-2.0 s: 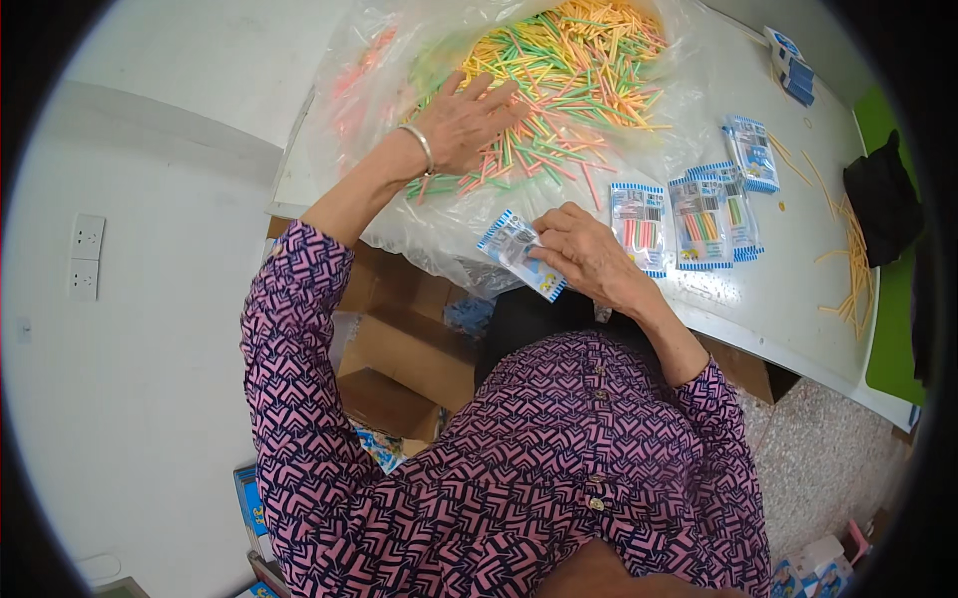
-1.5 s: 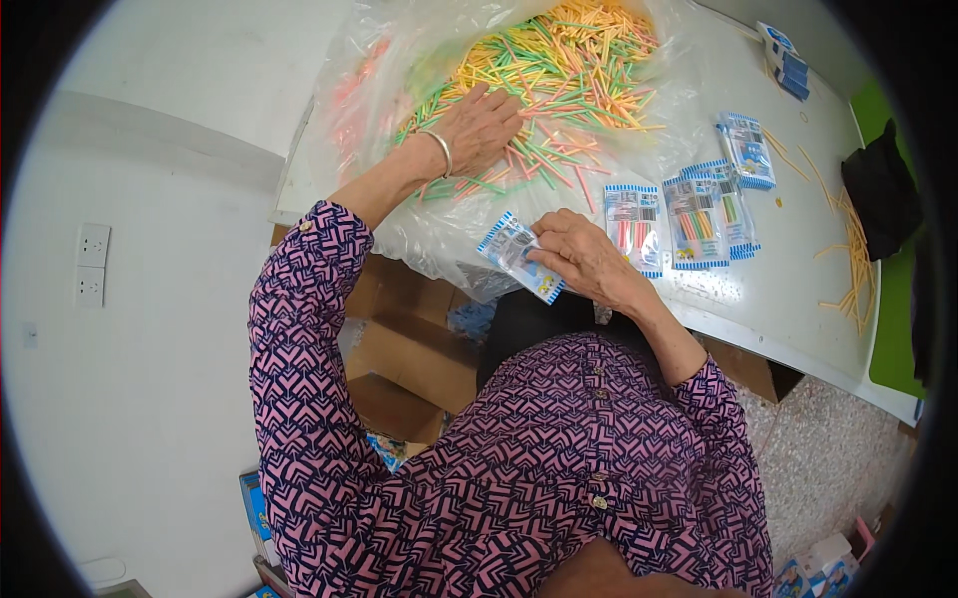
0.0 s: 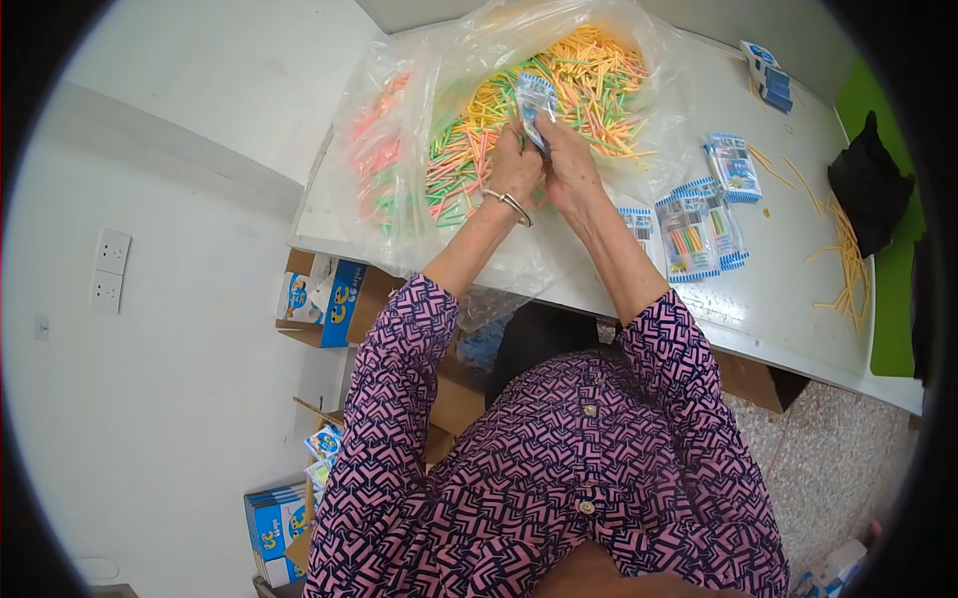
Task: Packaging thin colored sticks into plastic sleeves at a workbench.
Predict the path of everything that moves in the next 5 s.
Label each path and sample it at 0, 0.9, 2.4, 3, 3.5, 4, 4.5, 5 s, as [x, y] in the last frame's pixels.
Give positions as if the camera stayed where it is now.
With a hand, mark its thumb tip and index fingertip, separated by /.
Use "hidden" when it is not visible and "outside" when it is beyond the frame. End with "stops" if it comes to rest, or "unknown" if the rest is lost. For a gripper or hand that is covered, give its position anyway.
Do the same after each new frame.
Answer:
blue-edged clear plastic sleeve: [536, 108] [573, 111] [568, 200] [572, 201] [601, 175] [635, 151] [626, 153] [586, 189]
small bunch of colored sticks: hidden [527, 126] [509, 130] [567, 203] [599, 182] [632, 156] [625, 158] [586, 196]
left hand: [533, 131]/[539, 126] [548, 115]/[544, 114] [504, 99]/[531, 111] [532, 145]/[548, 144] [543, 149]/[550, 133] [550, 188]/[535, 168] [535, 151]/[525, 145] [535, 132]/[523, 145]
right hand: [541, 114]/[529, 116] [573, 116]/[559, 112] [583, 202]/[568, 202] [582, 200]/[569, 199] [596, 187]/[586, 192] [633, 151]/[621, 153] [623, 154]/[611, 155] [588, 191]/[585, 205]

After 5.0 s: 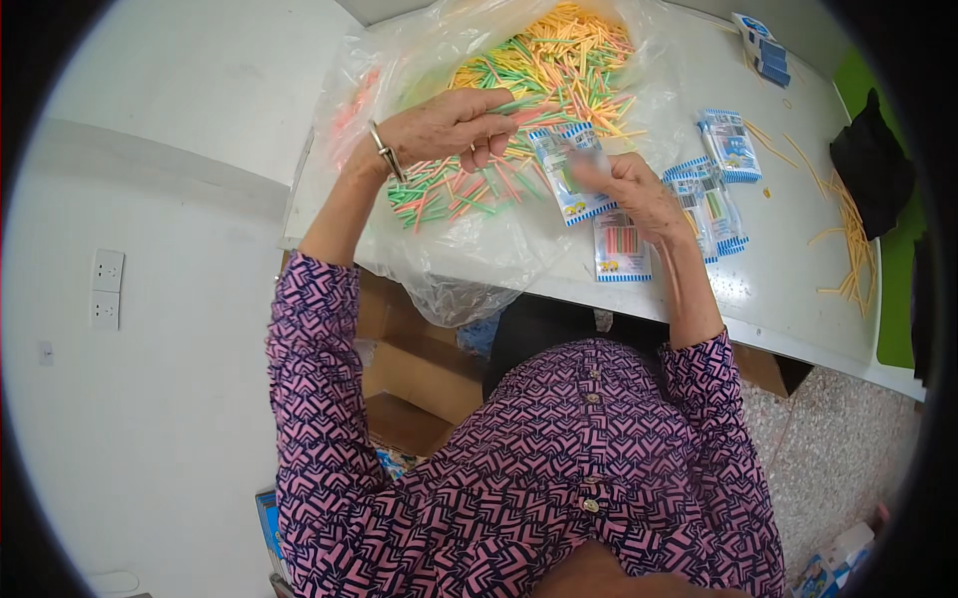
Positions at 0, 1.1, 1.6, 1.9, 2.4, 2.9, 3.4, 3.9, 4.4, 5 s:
blue-edged clear plastic sleeve: [573, 173] [563, 201] [569, 185] [575, 179] [578, 167] [574, 155] [573, 154] [577, 156] [565, 170] [573, 191]
small bunch of colored sticks: [573, 181] [567, 209] [571, 193] [576, 186] [578, 175] [574, 164] [575, 163] [577, 165] [567, 178] [574, 200]
left hand: [513, 118]/[502, 131] [510, 171]/[502, 166] [532, 153]/[526, 138] [561, 134]/[573, 118] [570, 148]/[580, 121] [578, 139]/[578, 104] [563, 142]/[557, 108] [508, 193]/[518, 183] [496, 102]/[490, 76] [571, 175]/[575, 161]
right hand: [574, 176]/[573, 191] [564, 206]/[579, 223] [566, 187]/[563, 199] [571, 177]/[561, 188] [576, 168]/[564, 171] [574, 169]/[564, 172] [575, 173]/[563, 166] [578, 170]/[568, 170] [566, 180]/[559, 188] [579, 190]/[576, 193]

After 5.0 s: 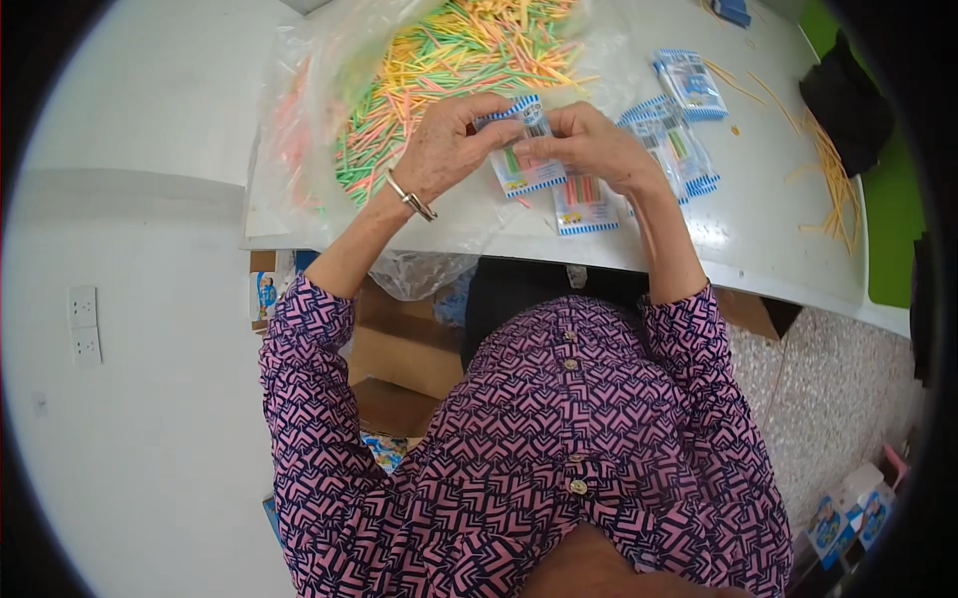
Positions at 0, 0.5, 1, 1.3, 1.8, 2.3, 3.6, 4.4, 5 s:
blue-edged clear plastic sleeve: [522, 147] [585, 192] [587, 196] [627, 185] [628, 175] [667, 164] [649, 181] [290, 348] [400, 283]
plastic sleeve of pink sticks: [584, 197] [584, 197] [584, 197] [584, 197] [598, 206] [653, 218] hidden hidden hidden
plastic sleeve of multicolored sticks: [656, 155] [656, 155] [651, 172] [651, 151] [637, 155] [680, 148] hidden hidden hidden
plastic sleeve of multicolored sticks: [684, 148] [677, 151] [670, 158] [660, 144] [655, 144] [679, 132] hidden hidden hidden
small bunch of colored sticks: [524, 155] [586, 195] [587, 198] [623, 181] [625, 179] [663, 176] hidden [283, 363] hidden
left hand: [517, 130]/[521, 116] [574, 180]/[569, 149] [560, 171]/[570, 157] [581, 156]/[591, 141] [589, 205]/[569, 158] [668, 192]/[644, 136] [631, 213]/[657, 118] [290, 354]/[285, 315] [401, 281]/[403, 256]
right hand: [527, 144]/[526, 148] [690, 136]/[704, 139] [640, 135]/[669, 152] [618, 157]/[659, 144] [619, 177]/[660, 136] [669, 166]/[685, 129] [640, 224]/[632, 174] [462, 288]/[427, 225] [533, 250]/[477, 200]

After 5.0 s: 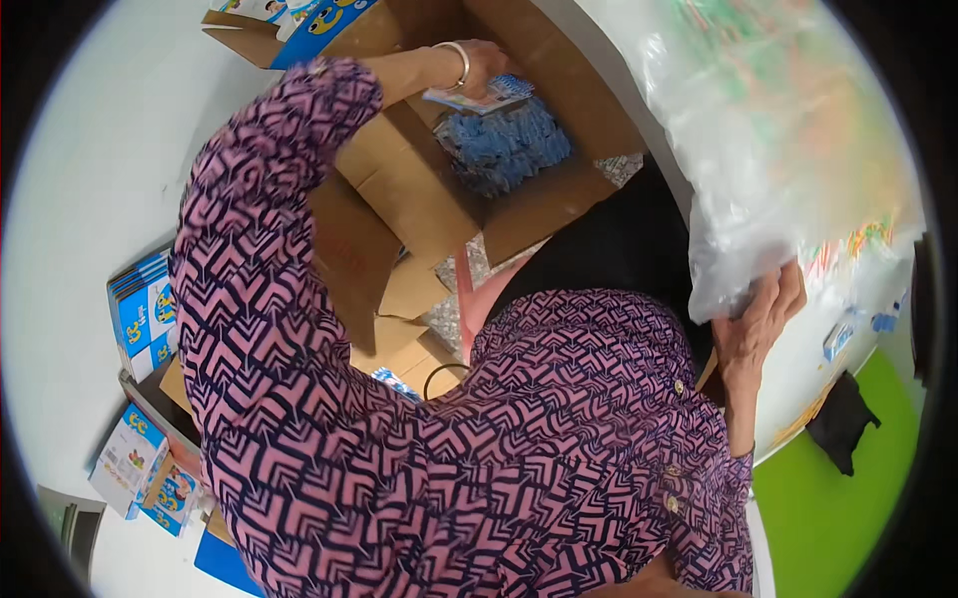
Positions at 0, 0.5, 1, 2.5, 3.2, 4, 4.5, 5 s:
blue-edged clear plastic sleeve: [479, 96] [502, 97] hidden hidden hidden hidden hidden hidden
left hand: [486, 96]/[510, 73] [492, 95]/[493, 91] [505, 102]/[508, 102] [513, 122]/[503, 95] [464, 112]/[445, 91] unknown

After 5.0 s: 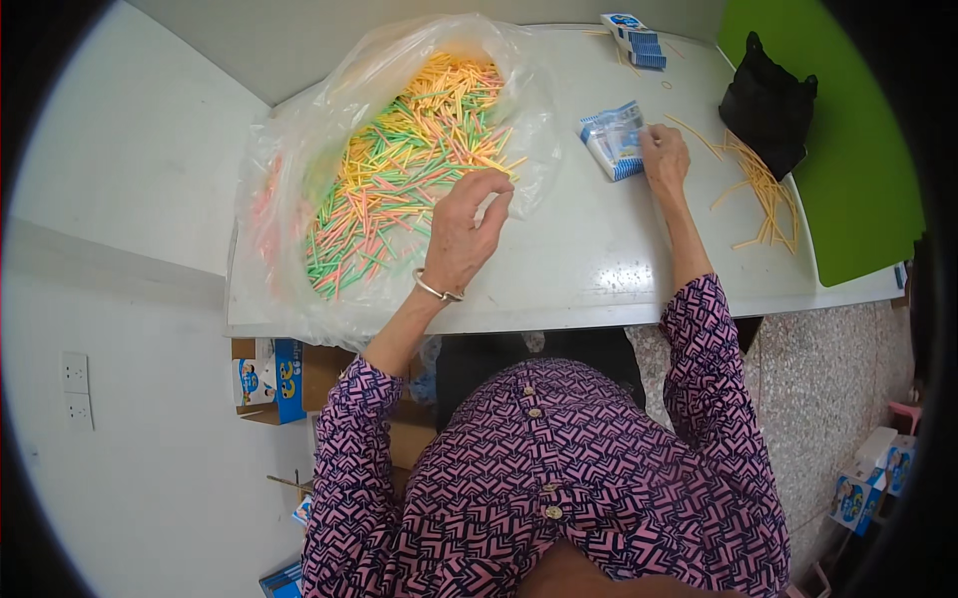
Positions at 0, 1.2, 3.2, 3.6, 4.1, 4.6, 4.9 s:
blue-edged clear plastic sleeve: [615, 135] [510, 243] [460, 134] [452, 131] [466, 168] [470, 198] [477, 200]
small bunch of yellow and green sticks: hidden hidden [409, 162] [409, 158] [388, 160] [392, 147] [410, 155]
left hand: [506, 196]/[506, 185] [483, 216]/[483, 209] [434, 148]/[436, 147] [429, 149]/[425, 143] [375, 136]/[391, 143] [385, 112]/[435, 134] [410, 123]/[460, 145]
right hand: [636, 131]/[645, 132] [515, 223]/[523, 221] [460, 143]/[448, 143] [451, 136]/[440, 135] [479, 156]/[474, 164] [481, 191]/[475, 202] [483, 198]/[478, 208]

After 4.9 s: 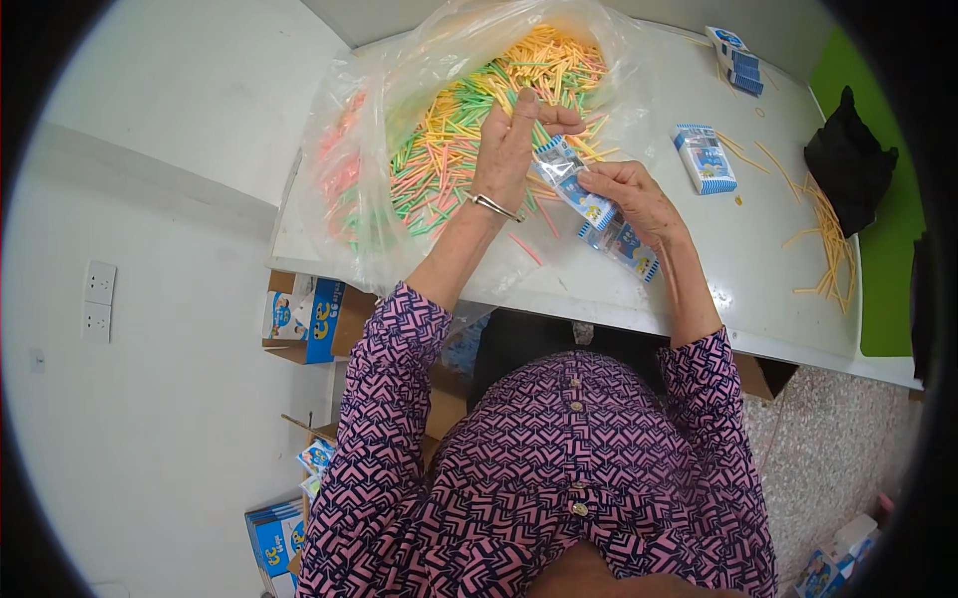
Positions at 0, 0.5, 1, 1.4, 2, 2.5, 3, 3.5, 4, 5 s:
blue-edged clear plastic sleeve: [573, 181] [575, 186] [573, 184] [568, 171] [587, 172] [617, 158] [593, 185] [591, 197] [664, 185] [666, 190]
blue-edged clear plastic sleeve: [623, 244] [623, 244] [623, 244] [623, 244] [623, 244] [623, 244] [623, 244] [623, 244] [632, 242] [574, 205]
small bunch of yellow and green sticks: [519, 118] [518, 117] [568, 181] [569, 178] [590, 178] [618, 164] [596, 191] [595, 203] [667, 193] [668, 196]
left hand: [528, 86]/[569, 121] [515, 86]/[562, 114] [540, 116]/[563, 124] [559, 147]/[560, 118] [587, 157]/[584, 116] [529, 197]/[542, 185] [531, 102]/[526, 88] [590, 163]/[596, 146] [608, 238]/[608, 198] [563, 191]/[563, 188]
right hand: [581, 180]/[571, 188] [584, 183]/[573, 193] [585, 177]/[573, 182] [582, 166]/[570, 167] [583, 185]/[576, 185] [610, 169]/[603, 172] [591, 195]/[584, 200] [586, 210]/[583, 211] [655, 181]/[677, 169] [582, 193]/[595, 204]

